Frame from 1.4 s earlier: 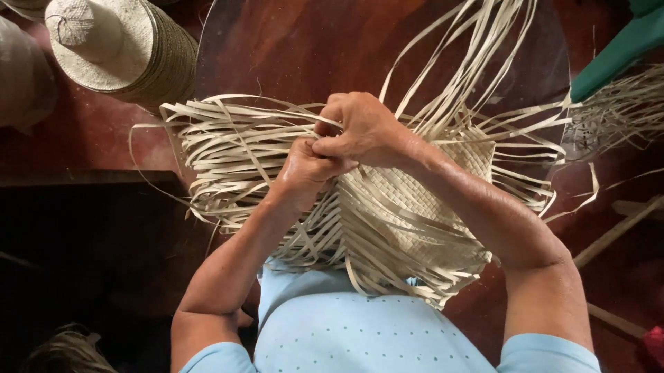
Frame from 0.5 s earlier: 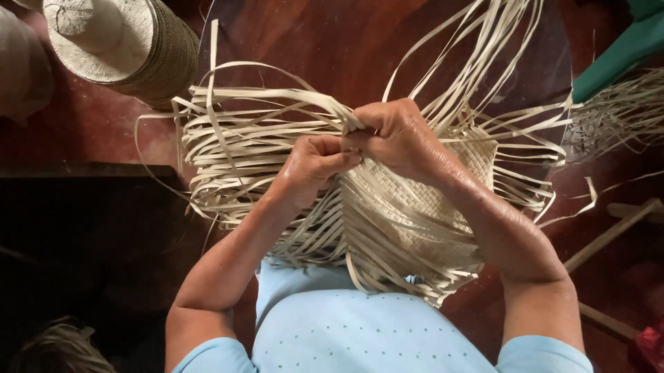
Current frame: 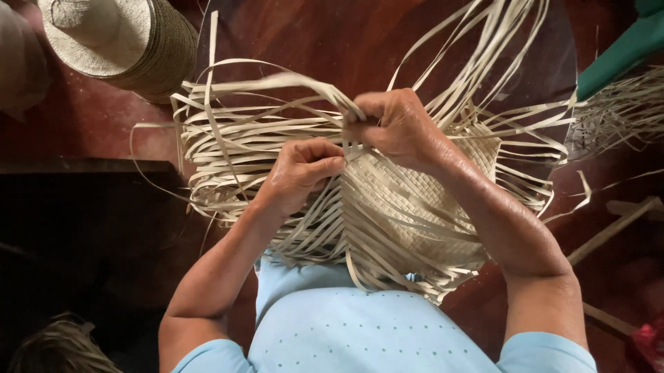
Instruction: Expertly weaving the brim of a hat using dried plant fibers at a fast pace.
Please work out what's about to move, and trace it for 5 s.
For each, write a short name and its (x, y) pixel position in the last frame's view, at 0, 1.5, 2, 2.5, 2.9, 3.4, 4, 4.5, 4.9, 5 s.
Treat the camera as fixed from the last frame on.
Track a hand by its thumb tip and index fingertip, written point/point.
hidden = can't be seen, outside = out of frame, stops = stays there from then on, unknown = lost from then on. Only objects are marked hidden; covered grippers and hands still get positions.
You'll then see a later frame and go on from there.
left hand: (345, 162)/(347, 159) (351, 170)/(332, 190) (355, 163)/(350, 180) (357, 164)/(358, 169) (359, 164)/(356, 173) (357, 162)/(355, 175) (354, 160)/(358, 174) (365, 153)/(364, 168) (362, 158)/(356, 174) (363, 157)/(359, 173)
right hand: (343, 134)/(348, 130) (327, 145)/(326, 145) (347, 184)/(345, 189) (361, 179)/(366, 186) (370, 155)/(345, 152) (352, 151)/(344, 148) (356, 165)/(350, 170) (380, 189)/(384, 190) (376, 186)/(378, 202) (378, 178)/(377, 195)

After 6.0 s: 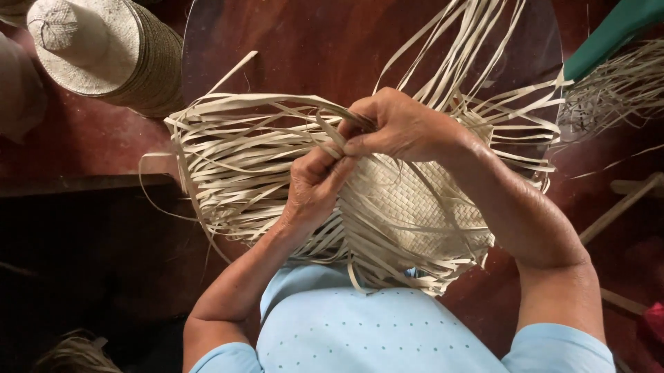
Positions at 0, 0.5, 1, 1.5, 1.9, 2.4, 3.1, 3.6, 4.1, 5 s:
left hand: (357, 152)/(359, 164) (359, 157)/(357, 171) (363, 152)/(365, 155) (358, 158)/(360, 164) (359, 164)/(364, 167) (365, 158)/(361, 166) (370, 153)/(367, 167) (376, 151)/(379, 154) (338, 113)/(340, 119) outside
right hand: (344, 147)/(338, 141) (356, 155)/(357, 155) (390, 182)/(399, 177) (378, 190)/(380, 196) (373, 175)/(367, 188) (387, 146)/(377, 142) (390, 129)/(397, 146) (351, 257)/(356, 268) (388, 218)/(395, 220) (447, 168)/(481, 126)

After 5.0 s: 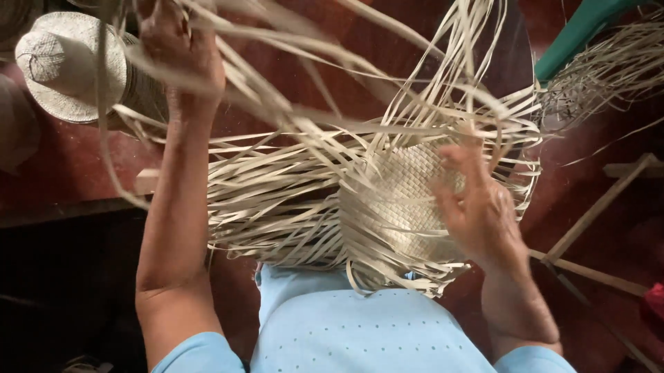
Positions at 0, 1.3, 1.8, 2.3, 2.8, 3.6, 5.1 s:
partly woven straw hat with loose fiber strips: (407, 190) (406, 191) (414, 179) (415, 178) (419, 181) (462, 192) (451, 129)
left hand: outside/(192, 1) (201, 69)/(183, 75) unknown
right hand: (438, 173)/(468, 130) (370, 220)/(380, 158) (362, 278)/(374, 193) (410, 223)/(416, 172) (369, 303)/(406, 195) (418, 298)/(424, 248) (387, 214)/(362, 193)

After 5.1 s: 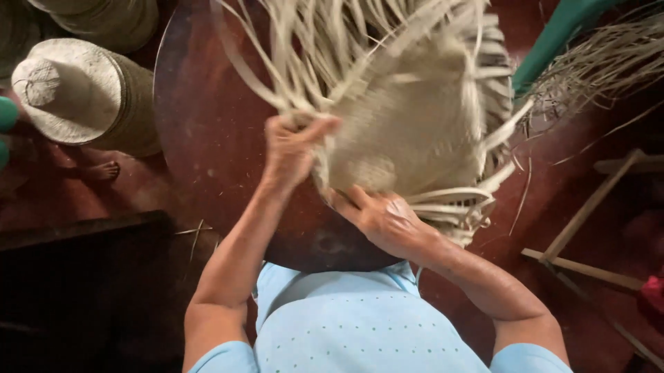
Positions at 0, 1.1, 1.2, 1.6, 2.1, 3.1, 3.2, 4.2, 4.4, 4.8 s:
partly woven straw hat with loose fiber strips: (407, 126) (395, 124) (395, 123) (397, 120) (386, 118) (383, 112) (383, 111) (387, 108) (386, 107) (379, 112)
left hand: (339, 119)/(325, 125) (278, 161)/(317, 155) (302, 159)/(313, 161) (324, 157)/(324, 160) (318, 155)/(316, 152) (284, 181)/(289, 186) (295, 213)/(297, 221) (313, 175)/(312, 176) stops
right hand: (355, 212)/(329, 193) (379, 206)/(378, 201) (373, 215)/(373, 211) (356, 228)/(364, 228) (322, 161)/(310, 146) (314, 170)/(329, 193) (315, 170)/(331, 192) (313, 168)/(323, 194) (316, 169)/(326, 193) (324, 147)/(323, 144)

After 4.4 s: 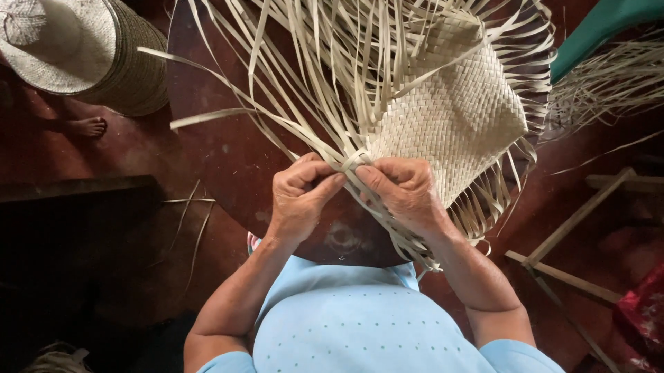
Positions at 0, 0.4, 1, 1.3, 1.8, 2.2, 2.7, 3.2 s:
left hand: (349, 176)/(347, 175) (349, 175)/(347, 175) (353, 171)/(351, 169) (351, 164)/(351, 164) (350, 166)/(348, 170) (355, 162)/(358, 166) (349, 164)/(353, 164) (348, 165)/(350, 167)
right hand: (355, 170)/(362, 197) (371, 149)/(371, 145) (325, 153)/(322, 162) (333, 149)/(323, 158) (328, 154)/(322, 162) (354, 196)/(359, 197) (377, 167)/(374, 165) (376, 193)/(380, 200)

